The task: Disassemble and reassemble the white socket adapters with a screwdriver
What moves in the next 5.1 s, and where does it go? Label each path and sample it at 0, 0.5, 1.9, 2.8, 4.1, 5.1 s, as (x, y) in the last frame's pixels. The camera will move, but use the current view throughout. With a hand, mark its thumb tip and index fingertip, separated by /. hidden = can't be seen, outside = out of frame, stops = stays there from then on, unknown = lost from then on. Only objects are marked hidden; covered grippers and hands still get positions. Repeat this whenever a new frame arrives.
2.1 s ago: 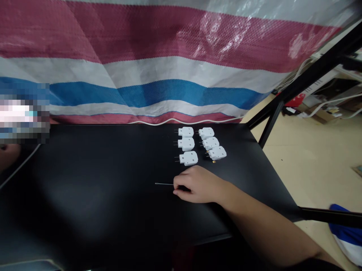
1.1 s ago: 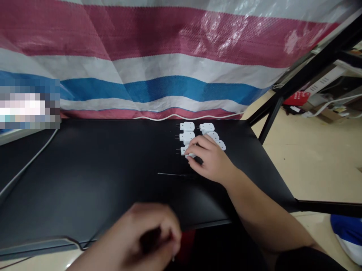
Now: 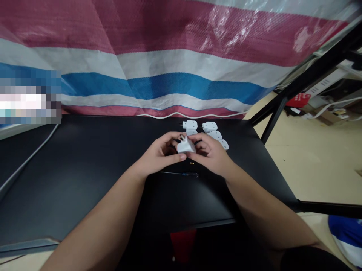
white socket adapter body: (184, 147) (181, 154) (178, 151) (176, 147) (181, 152) (180, 149)
white socket adapter cover: (190, 145) (187, 154) (190, 146) (178, 164) stops
left hand: (184, 156)/(183, 136) (186, 165)/(182, 153) (181, 160)/(177, 147) (181, 156)/(181, 134) (183, 165)/(184, 147) (185, 162)/(184, 144)
right hand: (188, 154)/(188, 139) (186, 163)/(183, 149) (187, 156)/(188, 142) (187, 153)/(184, 145) (189, 155)/(187, 154) (188, 151)/(187, 149)

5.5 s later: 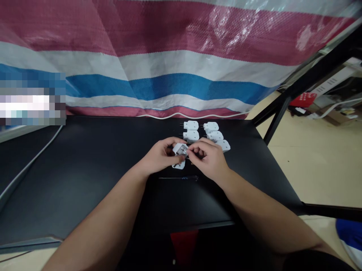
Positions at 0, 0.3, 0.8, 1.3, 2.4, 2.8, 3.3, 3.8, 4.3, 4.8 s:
white socket adapter body: (180, 149) (174, 144) (174, 145) (175, 145) (181, 150) (183, 150) (184, 150) (181, 146) (169, 137) (168, 137)
left hand: (186, 159)/(186, 144) (179, 150)/(178, 139) (179, 150)/(178, 139) (179, 149)/(180, 139) (185, 162)/(187, 139) (187, 163)/(189, 143) (186, 164)/(191, 142) (184, 158)/(187, 138) (173, 141)/(171, 127) (171, 138)/(170, 129)
right hand: (191, 150)/(188, 152) (192, 156)/(190, 159) (197, 163)/(195, 163) (195, 162)/(190, 163) (191, 153)/(189, 154) (192, 153)/(189, 153) (191, 152)/(192, 152) (191, 149)/(186, 148) (188, 151)/(182, 148) (185, 156)/(173, 157)

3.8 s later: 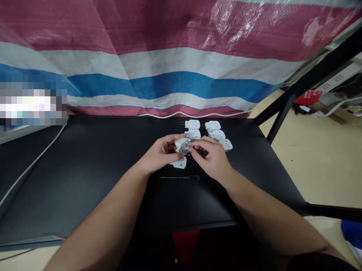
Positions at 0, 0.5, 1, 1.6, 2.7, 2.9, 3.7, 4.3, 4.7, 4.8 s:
white socket adapter body: (183, 145) (171, 136) (170, 137) (169, 137) (167, 135) (164, 132) (165, 133) (176, 144) stops
left hand: (186, 157)/(189, 137) (174, 140)/(172, 127) (172, 138)/(172, 128) (172, 138)/(171, 129) (170, 137)/(170, 128) (166, 134)/(165, 126) (166, 135)/(166, 126) (178, 147)/(181, 136) stops
right hand: (192, 148)/(187, 147) (189, 151)/(183, 147) (186, 155)/(174, 157) (179, 166)/(178, 159) (186, 152)/(174, 152) (176, 157)/(168, 153) (193, 158)/(183, 159) (196, 159)/(191, 162) (195, 159)/(195, 160) (195, 158)/(195, 159)

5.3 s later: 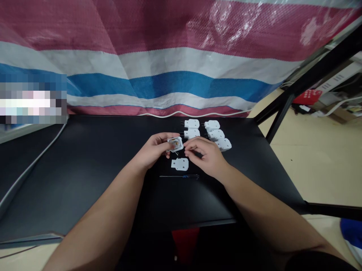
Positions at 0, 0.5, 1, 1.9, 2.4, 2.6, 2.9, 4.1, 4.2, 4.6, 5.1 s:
white socket adapter body: (176, 144) (177, 145) (178, 146) (180, 147) (182, 147) (182, 148) (182, 145) (181, 144) (180, 144) (181, 145) (181, 147)
left hand: (177, 147)/(181, 136) (179, 147)/(182, 137) (182, 148)/(183, 138) (184, 152)/(186, 140) (185, 154)/(190, 140) (185, 155)/(191, 141) (182, 151)/(187, 137) (183, 152)/(185, 135) (183, 152)/(185, 135) (184, 152)/(187, 137) (185, 159)/(188, 140)
right hand: (188, 153)/(186, 153) (189, 148)/(186, 148) (188, 149)/(185, 148) (188, 148)/(187, 152) (184, 150)/(191, 146) (184, 149)/(189, 145) (184, 150)/(191, 146) (188, 145)/(190, 144) (188, 145)/(190, 144) (188, 145)/(192, 145) (187, 146)/(194, 145)

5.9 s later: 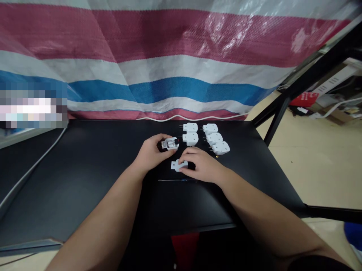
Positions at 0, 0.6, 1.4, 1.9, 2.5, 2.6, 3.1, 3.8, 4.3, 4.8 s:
white socket adapter body: (170, 144) (176, 153) (177, 156) (177, 155) (178, 155) (178, 155) (177, 156) (182, 154) (181, 152) (161, 142)
white socket adapter cover: (179, 166) (180, 153) (178, 153) (178, 153) (179, 153) (179, 153) (178, 153) (182, 152) (182, 150) (165, 139)
left hand: (175, 151)/(172, 140) (179, 160)/(179, 148) (181, 162)/(181, 152) (182, 163)/(181, 153) (182, 162)/(182, 152) (182, 162)/(182, 151) (182, 163)/(182, 153) (181, 153)/(180, 146) (179, 150)/(177, 144) (162, 130)/(166, 133)
right hand: (180, 170)/(178, 167) (184, 158)/(180, 153) (181, 159)/(179, 154) (182, 160)/(179, 155) (183, 160)/(180, 156) (183, 159)/(180, 156) (183, 158)/(182, 159) (184, 154)/(184, 147) (182, 153)/(186, 149) (182, 174)/(183, 167)

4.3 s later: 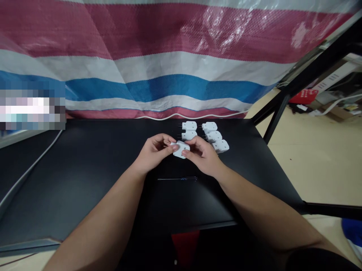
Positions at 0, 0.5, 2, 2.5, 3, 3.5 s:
white socket adapter body: (180, 151) (160, 141) (159, 148) (163, 149) stops
white socket adapter cover: (182, 148) (164, 138) (162, 148) (166, 149) stops
blue-handled screwdriver: (179, 178) (179, 178) (187, 142) (187, 141) (187, 143) (187, 145)
left hand: (179, 148)/(176, 143) (161, 128)/(165, 131) (163, 133)/(167, 137) (171, 137)/(169, 141) (175, 143)/(172, 144) (175, 144)/(170, 144)
right hand: (181, 152)/(186, 147) (182, 173)/(182, 165) (192, 146)/(192, 141) (192, 143)/(192, 141) (194, 140)/(197, 146) (194, 140)/(196, 148)

